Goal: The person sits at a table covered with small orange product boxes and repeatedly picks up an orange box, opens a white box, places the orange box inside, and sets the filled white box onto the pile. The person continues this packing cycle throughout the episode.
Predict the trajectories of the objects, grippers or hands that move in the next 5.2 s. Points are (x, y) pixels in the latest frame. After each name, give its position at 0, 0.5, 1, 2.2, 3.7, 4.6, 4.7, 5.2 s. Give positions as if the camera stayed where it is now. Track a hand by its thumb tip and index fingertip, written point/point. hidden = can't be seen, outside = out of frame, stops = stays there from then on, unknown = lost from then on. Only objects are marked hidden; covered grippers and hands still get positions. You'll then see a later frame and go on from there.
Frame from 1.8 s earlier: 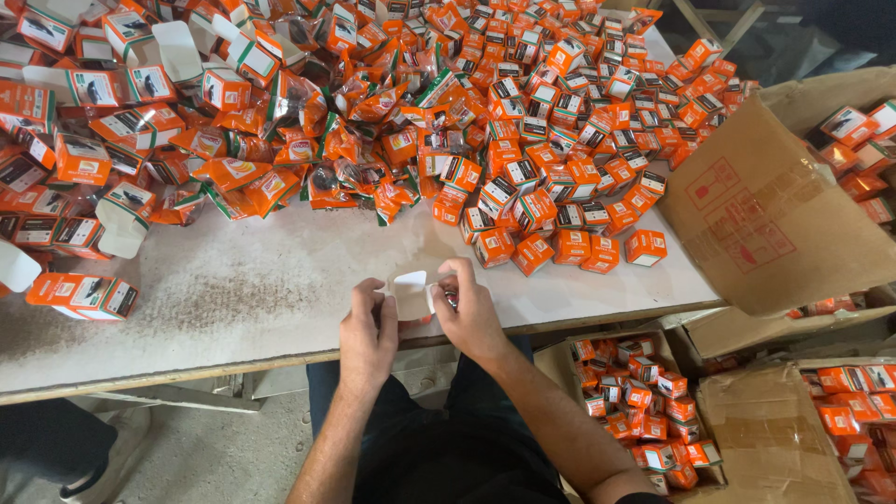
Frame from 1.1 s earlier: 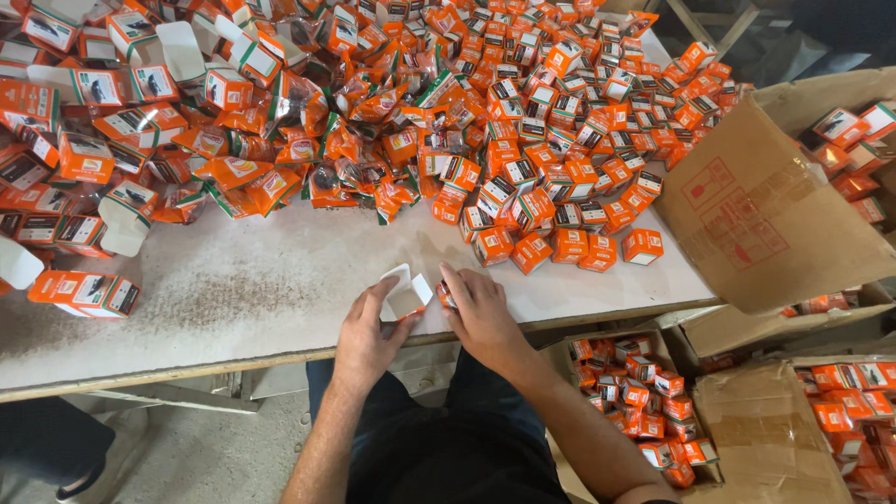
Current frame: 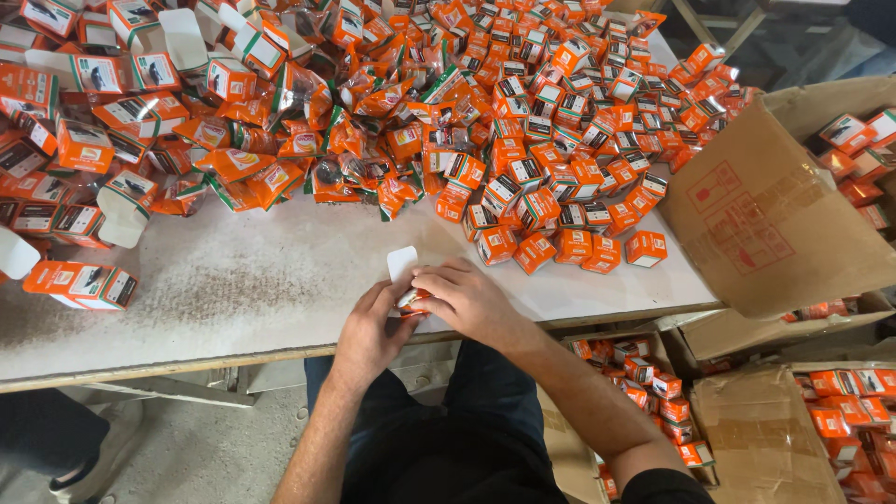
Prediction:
small orange box: (409, 294) (411, 300) (412, 295) (411, 289) (411, 294) (423, 285) (450, 237) (456, 228)
small orange box: (84, 284) (84, 284) (84, 284) (84, 284) (84, 284) (84, 284) (84, 284) (230, 271)
left hand: (419, 318)/(411, 278) (418, 320)/(408, 291) (412, 323)/(404, 288) (413, 303)/(388, 273) (407, 320)/(406, 298) (388, 322)/(400, 298) (309, 294)/(305, 259) (260, 292)/(226, 277)
right hand: (422, 304)/(417, 283) (414, 304)/(413, 291) (420, 322)/(416, 290) (424, 298)/(416, 287) (423, 311)/(407, 288) (427, 305)/(420, 277) (445, 256)/(442, 231) (391, 270)/(393, 261)

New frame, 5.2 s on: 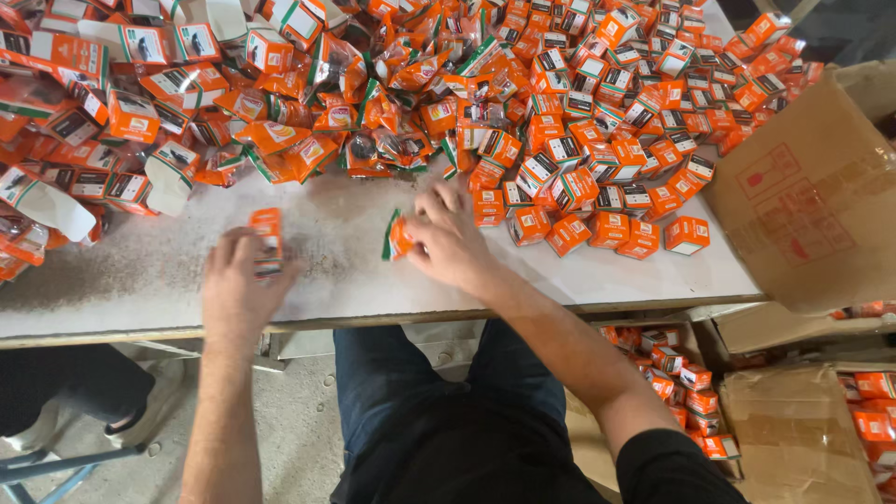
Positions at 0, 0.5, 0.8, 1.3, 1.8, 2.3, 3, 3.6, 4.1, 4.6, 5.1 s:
small orange box: (266, 242) (373, 264) (412, 293) (440, 277) (444, 270) (443, 275) (451, 272) (460, 274) (455, 279) (454, 282) (455, 274)
orange plastic pouch: (399, 237) (405, 297) (426, 293) (464, 288) (504, 282) (440, 282) (449, 280) (463, 278) hidden hidden hidden
left hand: (294, 264)/(262, 247) (382, 266)/(328, 230) (409, 298)/(406, 268) (445, 311)/(424, 288) (446, 294)/(431, 253) (446, 299)/(438, 256) (453, 302)/(439, 270) (455, 299)/(454, 275) (453, 304)/(440, 289) (453, 304)/(430, 276) (449, 307)/(450, 286)
right hand: (419, 247)/(422, 238) (409, 304)/(399, 285) (461, 266)/(456, 257) (452, 258)/(454, 251) (484, 293)/(511, 256) (461, 292)/(445, 265) (454, 286)/(453, 259) (479, 290)/(484, 260) (458, 285)/(467, 257) (458, 294)/(450, 275) (471, 294)/(458, 276)

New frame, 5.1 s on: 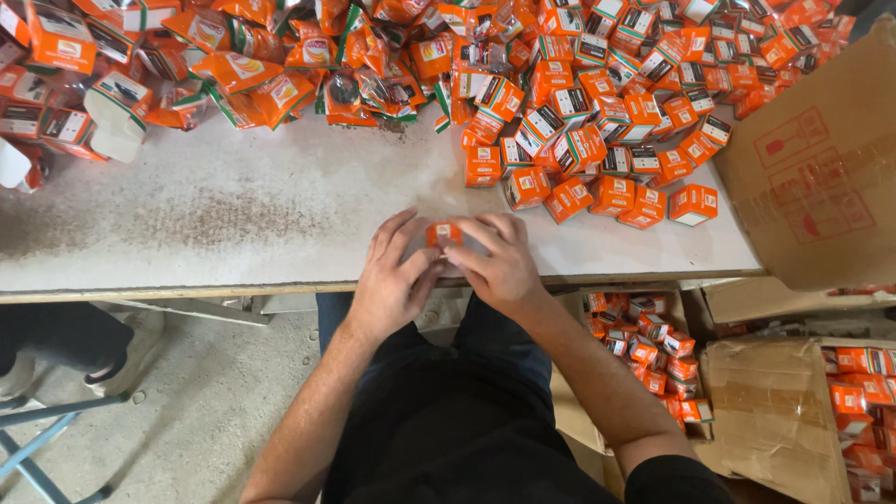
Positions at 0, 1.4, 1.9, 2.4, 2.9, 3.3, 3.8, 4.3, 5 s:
small orange box: (444, 238) (484, 187) stops
small orange box: hidden outside (135, 145) (424, 245) (430, 253) (427, 228) (433, 236) (441, 236) (441, 228)
orange plastic pouch: hidden hidden hidden (449, 242) (460, 247) (468, 251) (439, 250) (441, 245) hidden
left hand: (436, 271)/(438, 250) outside (174, 146)/(166, 140) (410, 244)/(400, 242) (441, 285)/(411, 266) (435, 257)/(418, 207) (437, 266)/(431, 207) (448, 266)/(438, 228) (437, 263)/(431, 230)
right hand: (460, 258)/(447, 239) (378, 247)/(378, 194) (404, 249)/(404, 237) (423, 240)/(448, 214) (448, 234)/(448, 216) (465, 266)/(473, 228) (462, 252)/(434, 226) (452, 247)/(443, 228) (447, 252)/(441, 227)

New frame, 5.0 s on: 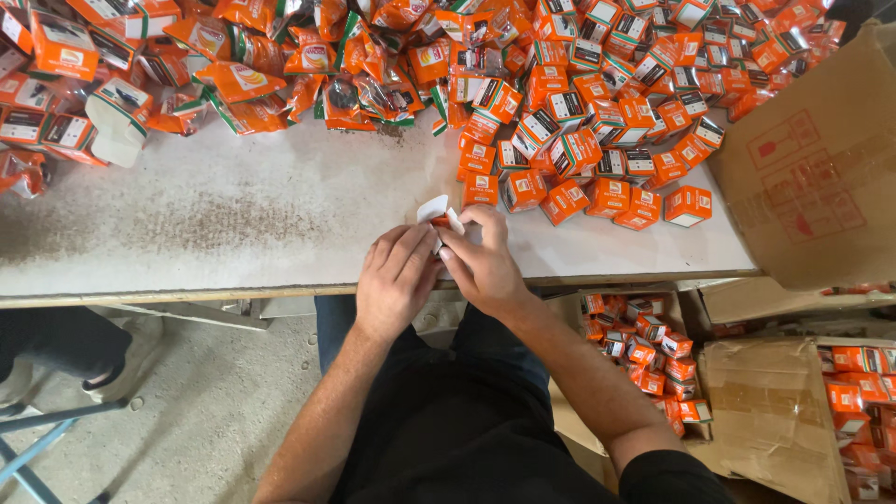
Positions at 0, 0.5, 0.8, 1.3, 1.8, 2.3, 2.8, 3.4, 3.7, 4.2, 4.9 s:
small orange box: (440, 231) (439, 235) (443, 246) (446, 247) (436, 243) (463, 208) stops
small orange box: hidden hidden hidden hidden hidden hidden hidden hidden hidden (126, 11) (427, 261)
orange plastic pouch: hidden hidden hidden hidden hidden hidden (356, 99) (408, 226) (418, 234) (418, 266) (457, 262)
left hand: (435, 265)/(429, 232) (441, 265)/(432, 233) (443, 269)/(430, 249) (445, 267)/(417, 241) (431, 266)/(432, 258) (363, 127)/(351, 91) (396, 141)/(392, 112) (402, 259)/(404, 249) (397, 241)/(402, 231) (146, 3)/outside (423, 298)/(423, 258)
right hand: (446, 254)/(439, 230) (449, 242)/(441, 229) (456, 260)/(445, 238) (451, 262)/(446, 243) (443, 270)/(437, 249) (452, 230)/(459, 206) (446, 239)/(448, 223) (388, 248)/(393, 194) (399, 227)/(396, 214) (383, 270)/(420, 273) (436, 258)/(436, 242)

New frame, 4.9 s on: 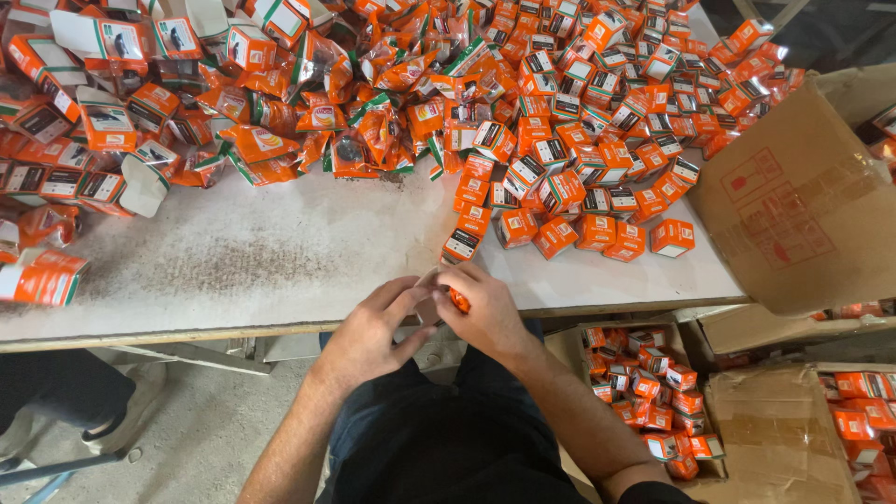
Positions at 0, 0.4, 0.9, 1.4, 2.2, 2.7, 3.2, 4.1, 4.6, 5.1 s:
small orange box: (428, 297) (423, 298) (421, 294) (428, 283) (426, 286) (431, 285) (438, 285) (439, 299) (437, 298) (505, 249)
orange plastic pouch: (456, 297) (465, 297) (474, 301) (483, 304) (429, 289) (430, 289) (438, 289) hidden hidden hidden
left hand: (425, 334)/(424, 294) (400, 325)/(409, 306) (398, 319)/(399, 303) (427, 313)/(417, 264) (435, 315)/(420, 277) (431, 312)/(409, 278) (433, 314)/(426, 293) (441, 325)/(415, 286) (435, 324)/(429, 313) (149, 192)/(141, 172)
right hand: (436, 294)/(437, 279) (446, 286)/(452, 282) (440, 289)/(452, 293) (472, 322)/(489, 279) (441, 295)/(437, 272) (427, 315)/(432, 282) (455, 313)/(459, 280) (444, 312)/(440, 293) (442, 329)/(438, 308) (507, 268)/(508, 239)

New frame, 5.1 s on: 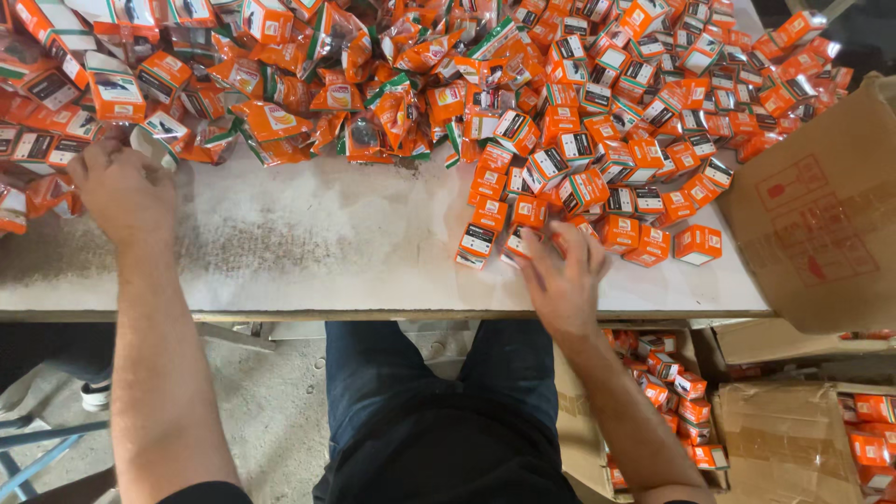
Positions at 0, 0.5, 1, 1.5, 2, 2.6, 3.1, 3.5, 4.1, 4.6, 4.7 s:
small orange box: (161, 137) (171, 137) (317, 228) (380, 275) (444, 294) (432, 286) (432, 277) (433, 270) (434, 266) stops
orange plastic pouch: hidden (388, 97) (368, 183) (436, 274) (468, 291) (467, 277) (460, 274) (477, 297) (461, 281) (446, 267) (439, 266)
left hand: (159, 166)/(151, 145) (189, 161)/(180, 148) (297, 263)/(304, 247) (349, 295)/(363, 275) (402, 308)/(418, 286) (401, 312)/(414, 284) (428, 311)/(413, 289) (433, 292)/(429, 254) stops
right hand: (521, 264)/(524, 235) (365, 135)/(359, 124) (370, 198)/(367, 166) (435, 264)/(427, 247) (431, 298)/(459, 260) (452, 277)/(456, 256) (450, 272)/(455, 254) (471, 312)/(480, 269) (444, 290)/(445, 280) (440, 284)/(445, 254) (434, 282)/(436, 253)

